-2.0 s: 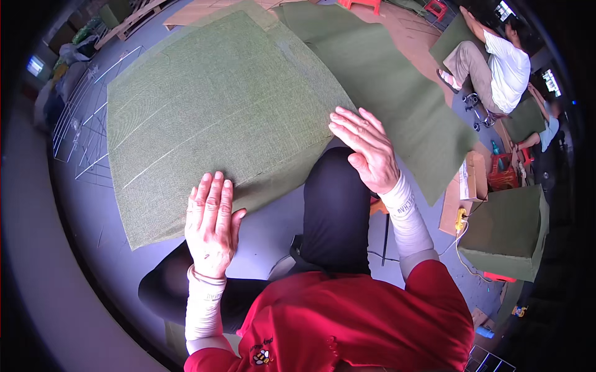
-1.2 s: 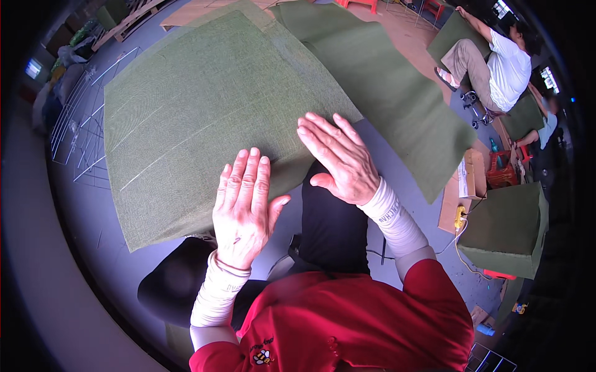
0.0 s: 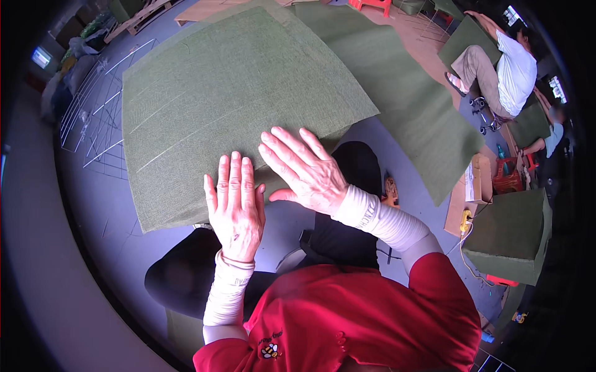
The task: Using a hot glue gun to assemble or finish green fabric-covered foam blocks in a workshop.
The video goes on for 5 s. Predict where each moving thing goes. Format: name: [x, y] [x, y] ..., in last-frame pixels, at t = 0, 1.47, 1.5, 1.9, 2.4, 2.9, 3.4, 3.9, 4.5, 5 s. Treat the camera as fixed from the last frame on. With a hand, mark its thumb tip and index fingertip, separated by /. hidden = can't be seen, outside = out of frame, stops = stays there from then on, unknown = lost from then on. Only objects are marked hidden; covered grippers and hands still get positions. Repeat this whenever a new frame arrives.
left hand: [257, 186]/[246, 158] [319, 157]/[312, 122] [323, 155]/[318, 121] [317, 155]/[313, 122] [304, 161]/[294, 127] [288, 173]/[271, 140] [237, 191]/[214, 163] [242, 190]/[222, 160] [229, 192]/[219, 165] [215, 204]/[185, 184]
right hand: [273, 204]/[263, 148] [329, 160]/[351, 103] [324, 161]/[343, 107] [320, 169]/[332, 113] [307, 172]/[316, 119] [290, 186]/[289, 129] [277, 210]/[278, 142] [250, 216]/[242, 154] [254, 204]/[246, 153] [269, 203]/[278, 149]

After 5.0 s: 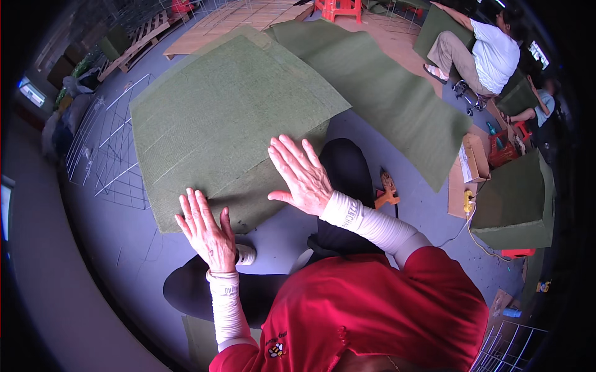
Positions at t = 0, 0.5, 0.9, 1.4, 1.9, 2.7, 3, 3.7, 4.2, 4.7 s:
left hand: [223, 208]/[196, 191] [289, 164]/[274, 137] [288, 158]/[277, 130] [280, 166]/[277, 134] [133, 259]/[136, 231] [150, 241]/[159, 207] [157, 237]/[169, 209] [133, 207]/[144, 195] [118, 136]/[126, 137] [123, 131]/[127, 131]
right hand: [271, 201]/[272, 151] [292, 163]/[302, 111] [296, 155]/[307, 108] [286, 173]/[290, 125] [337, 132]/[335, 120] [351, 132]/[347, 127] [327, 112]/[319, 106] [355, 58]/[339, 63] [279, 38]/[289, 43] [279, 44]/[285, 44]

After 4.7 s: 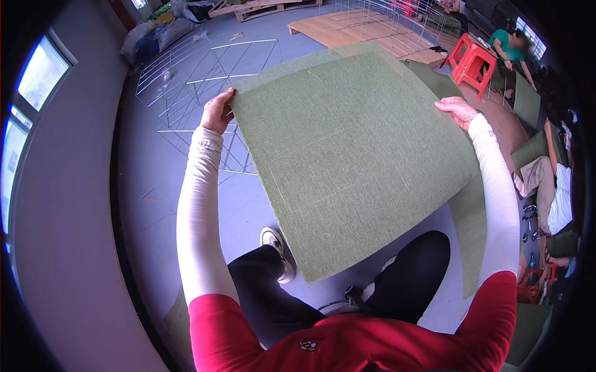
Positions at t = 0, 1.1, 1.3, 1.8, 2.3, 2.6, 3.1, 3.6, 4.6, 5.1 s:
green fabric-covered box: [346, 156] [348, 166] [363, 172] stops
orange hot glue gun with black glue stick: [436, 282] [436, 282] [436, 282] [436, 282] [445, 284] [502, 289] [514, 361] hidden hidden hidden
left hand: [230, 90]/[234, 91] [271, 244]/[269, 197] [244, 239]/[242, 194] [156, 221]/[161, 210] [165, 230]/[181, 220] [413, 302]/[416, 283] [466, 328]/[474, 317] [451, 334]/[450, 326] [447, 337]/[457, 319] [446, 334]/[458, 319]
right hand: [435, 104]/[439, 107] [499, 204]/[499, 183] [468, 251]/[468, 248] [406, 285]/[399, 289] [421, 282]/[421, 289] [462, 278]/[467, 281] [463, 339]/[480, 312] [497, 332]/[495, 323] [479, 353]/[485, 337] [476, 350]/[484, 337]

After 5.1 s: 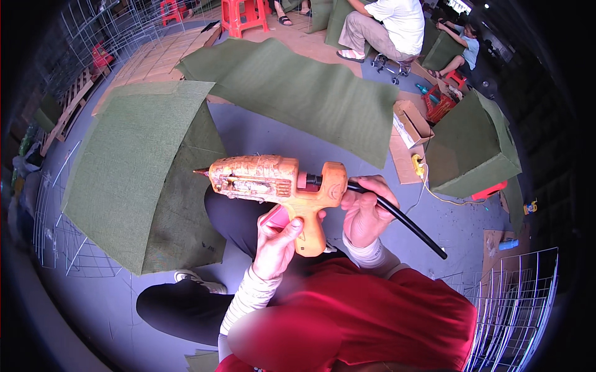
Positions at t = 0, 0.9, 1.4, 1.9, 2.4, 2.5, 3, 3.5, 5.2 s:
orange hot glue gun with black glue stick: [281, 186] [267, 198] [265, 199] [263, 204] [289, 183] [282, 183] [245, 179] [236, 177] [242, 182]
left hand: [299, 220]/[307, 195] [298, 222]/[312, 200] [302, 221]/[312, 199] [305, 226]/[314, 202] [297, 201]/[301, 177] [296, 201]/[296, 174] [261, 226]/[261, 216] [165, 236]/[150, 217] [147, 217]/[142, 216]
right hand: [367, 198]/[362, 179] [362, 206]/[367, 192] [359, 206]/[367, 187] [356, 202]/[368, 191] [308, 213]/[285, 175] [299, 211]/[278, 174] [285, 175]/[260, 164] [282, 176]/[257, 169] [276, 163]/[257, 174]

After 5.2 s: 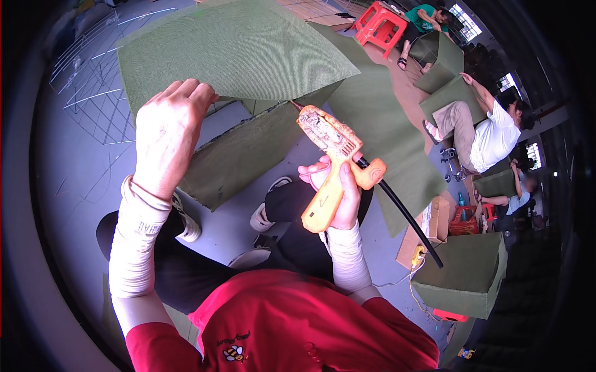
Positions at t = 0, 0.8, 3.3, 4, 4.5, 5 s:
green fabric-covered box: [237, 88] [240, 93] hidden [253, 90] stops

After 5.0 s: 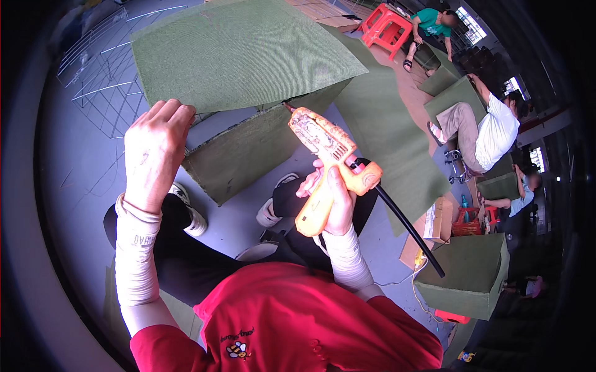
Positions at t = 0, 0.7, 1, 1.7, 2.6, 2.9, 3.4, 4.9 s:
green fabric-covered box: [245, 88] [248, 83] [260, 75] [250, 76] [253, 66] [253, 62] [249, 60] [266, 34]
orange hot glue gun with black glue stick: [329, 156] [330, 156] [332, 156] [329, 154] [327, 152] [326, 152] [329, 147] [319, 145]
left hand: [191, 119]/[188, 115] [187, 118]/[184, 115] [194, 110]/[191, 108] [187, 110]/[184, 108] [183, 103]/[183, 98] [180, 100]/[180, 94] [177, 98]/[176, 93] [188, 70]/[193, 61]

